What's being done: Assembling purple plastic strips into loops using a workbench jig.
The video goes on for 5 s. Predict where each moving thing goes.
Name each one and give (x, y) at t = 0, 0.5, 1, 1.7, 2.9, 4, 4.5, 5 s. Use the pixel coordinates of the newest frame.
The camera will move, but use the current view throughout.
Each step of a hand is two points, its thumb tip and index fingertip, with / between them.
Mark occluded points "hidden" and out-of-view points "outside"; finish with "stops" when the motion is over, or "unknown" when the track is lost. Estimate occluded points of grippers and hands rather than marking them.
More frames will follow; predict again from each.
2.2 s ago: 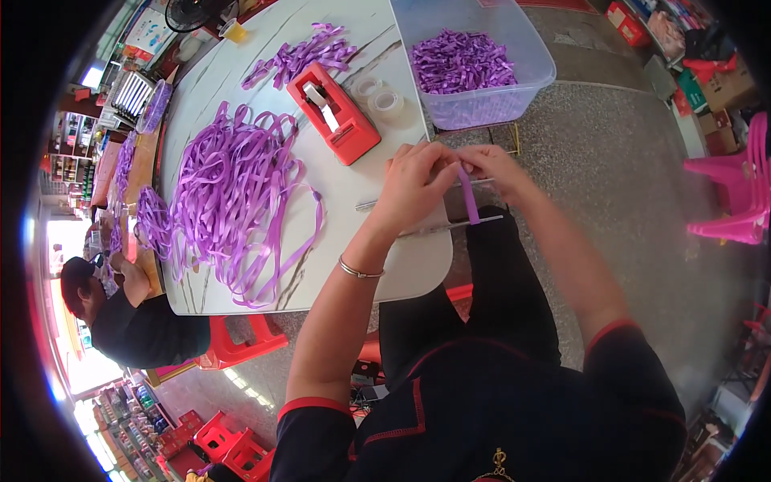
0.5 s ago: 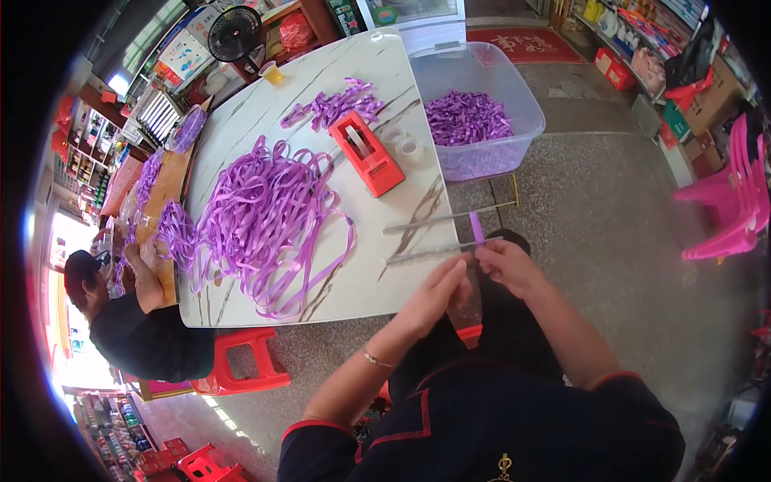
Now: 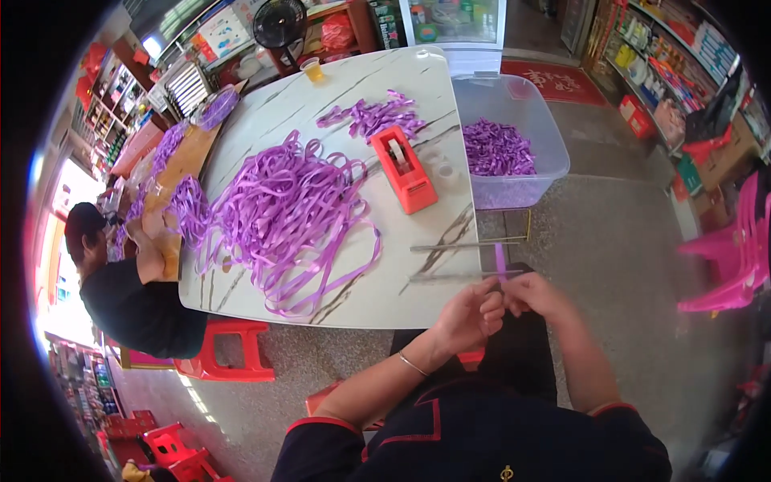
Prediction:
left hand: (488, 280)/(496, 287) (490, 295)/(505, 278) (491, 298)/(505, 278) (487, 299)/(505, 275) stops
right hand: (507, 283)/(506, 296) (412, 160)/(414, 168) (409, 168)/(414, 175) (428, 195)/(438, 192) (500, 259)/(508, 257) (492, 253)/(481, 252) (487, 257)/(482, 263) (503, 254)/(502, 258)

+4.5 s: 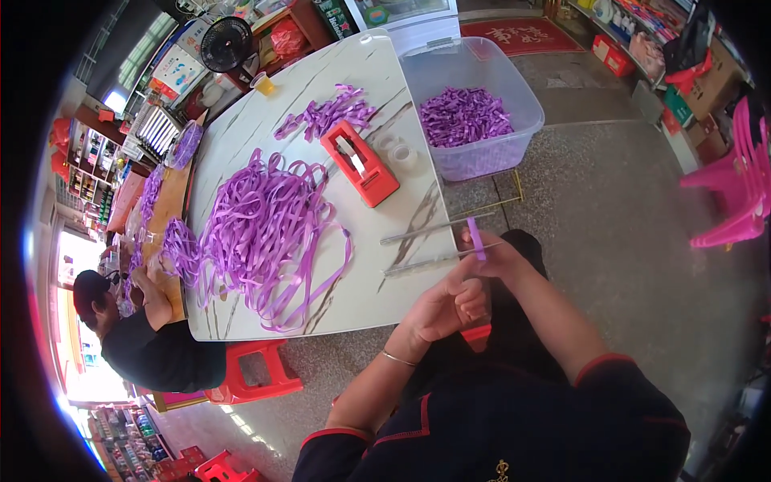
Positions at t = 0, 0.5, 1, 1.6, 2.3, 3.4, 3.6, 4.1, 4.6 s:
right hand: (468, 233)/(463, 240) (484, 227)/(483, 231) (488, 224)/(480, 236) (465, 239)/(460, 244) (494, 220)/(497, 237) (471, 234)/(468, 245) (473, 233)/(470, 244) (480, 224)/(471, 237) (469, 230)/(469, 234)

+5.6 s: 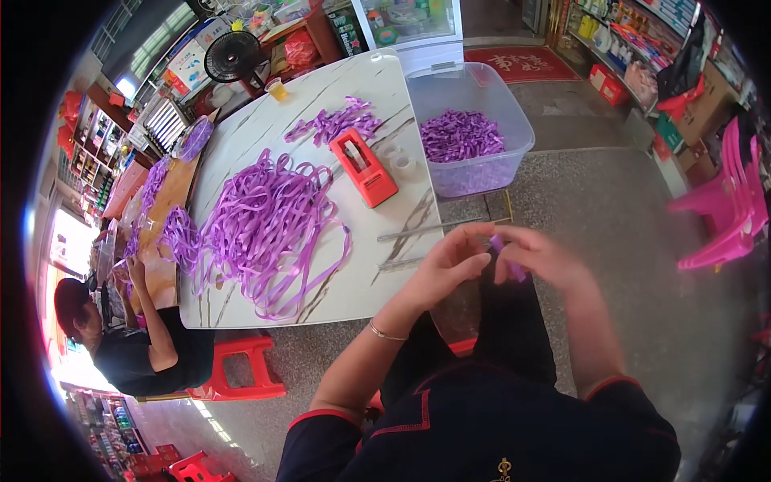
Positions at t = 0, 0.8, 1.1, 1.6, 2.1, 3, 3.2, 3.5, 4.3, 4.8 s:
purple plastic strip: (506, 255) (465, 242) (411, 201) hidden hidden hidden hidden hidden hidden hidden
purple plastic strip: (340, 263) (340, 263) (340, 263) (340, 263) (344, 237) (477, 316) (507, 303) (480, 291) (476, 272) (482, 268)
left hand: (484, 256)/(494, 236) (450, 246)/(452, 238) (391, 204)/(394, 199) (334, 194)/(330, 191) (353, 236)/(350, 239) (334, 246)/(326, 223) (364, 237)/(368, 222) (466, 285)/(485, 291) (478, 268)/(487, 269) (465, 233)/(474, 254)
right hand: (504, 248)/(486, 238) (473, 250)/(472, 231) (456, 268)/(454, 265) (417, 299)/(418, 295) (416, 288)/(413, 277) (509, 267)/(508, 270) (508, 278)/(502, 282) (498, 282)/(491, 273) (511, 253)/(511, 247) (479, 338)/(476, 332)

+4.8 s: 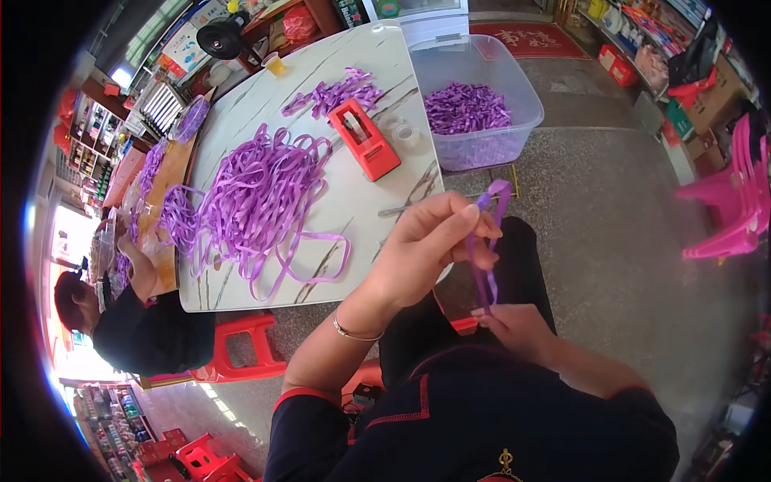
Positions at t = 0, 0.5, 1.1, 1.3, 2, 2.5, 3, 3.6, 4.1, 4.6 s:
purple plastic strip: (488, 247) (486, 236) (444, 232) (465, 230) (477, 290) (469, 280) (501, 249) (472, 209) (476, 251) (482, 288)
left hand: (471, 210)/(481, 232) (403, 224)/(404, 247) (382, 143)/(386, 157) (380, 182)/(376, 201) (450, 282)/(448, 280) (459, 275)/(453, 287) (444, 202)/(443, 196) (466, 197)/(459, 194) (466, 192)/(455, 189) (462, 185)/(455, 182)
right hand: (484, 320)/(480, 313) (558, 268)/(558, 255) (483, 345)/(476, 338) (528, 296)/(525, 284) (522, 266)/(518, 252) (478, 280)/(481, 283) (520, 222)/(519, 227) (473, 218)/(471, 218) (490, 307)/(483, 309) (493, 376)/(492, 374)

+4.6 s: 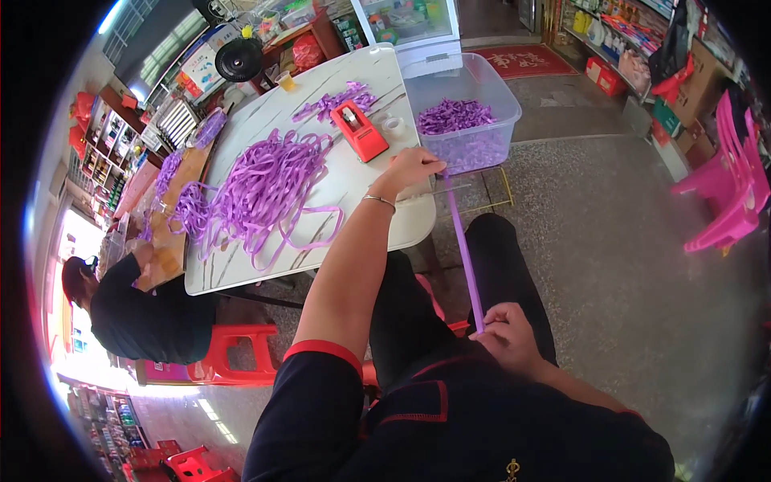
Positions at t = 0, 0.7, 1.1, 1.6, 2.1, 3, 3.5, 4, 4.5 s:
purple plastic strip: (464, 251) (466, 249) (465, 177) (445, 154) (457, 215) (456, 195) (453, 192) (451, 185) (450, 185)
left hand: (444, 168)/(439, 168) (446, 171)/(442, 171) (447, 175)/(441, 175) (442, 171)/(438, 171) (446, 177)/(442, 176) (442, 167)/(440, 170) (447, 176)/(442, 177) (438, 182)/(443, 180) (441, 207)/(452, 201)
right hand: (480, 337)/(479, 336) (478, 346)/(481, 337) (486, 136)/(466, 131) (433, 102)/(426, 111) (469, 267)/(463, 274) (455, 175)/(449, 185) (456, 212)/(459, 214) (456, 208)/(455, 214) (457, 205)/(457, 213)

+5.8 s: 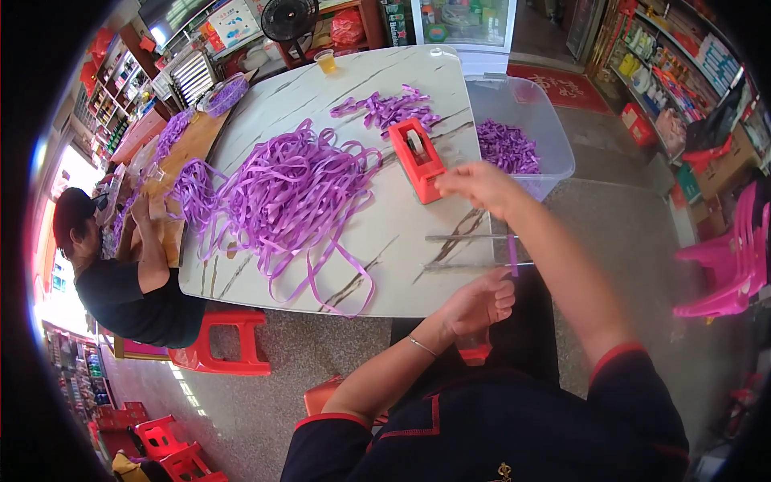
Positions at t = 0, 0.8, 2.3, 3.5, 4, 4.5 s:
right hand: (436, 183)/(439, 188) (490, 200)/(496, 209) (510, 249)/(499, 252) (530, 236)/(513, 250) (502, 254)/(497, 255) (497, 254)/(488, 257)

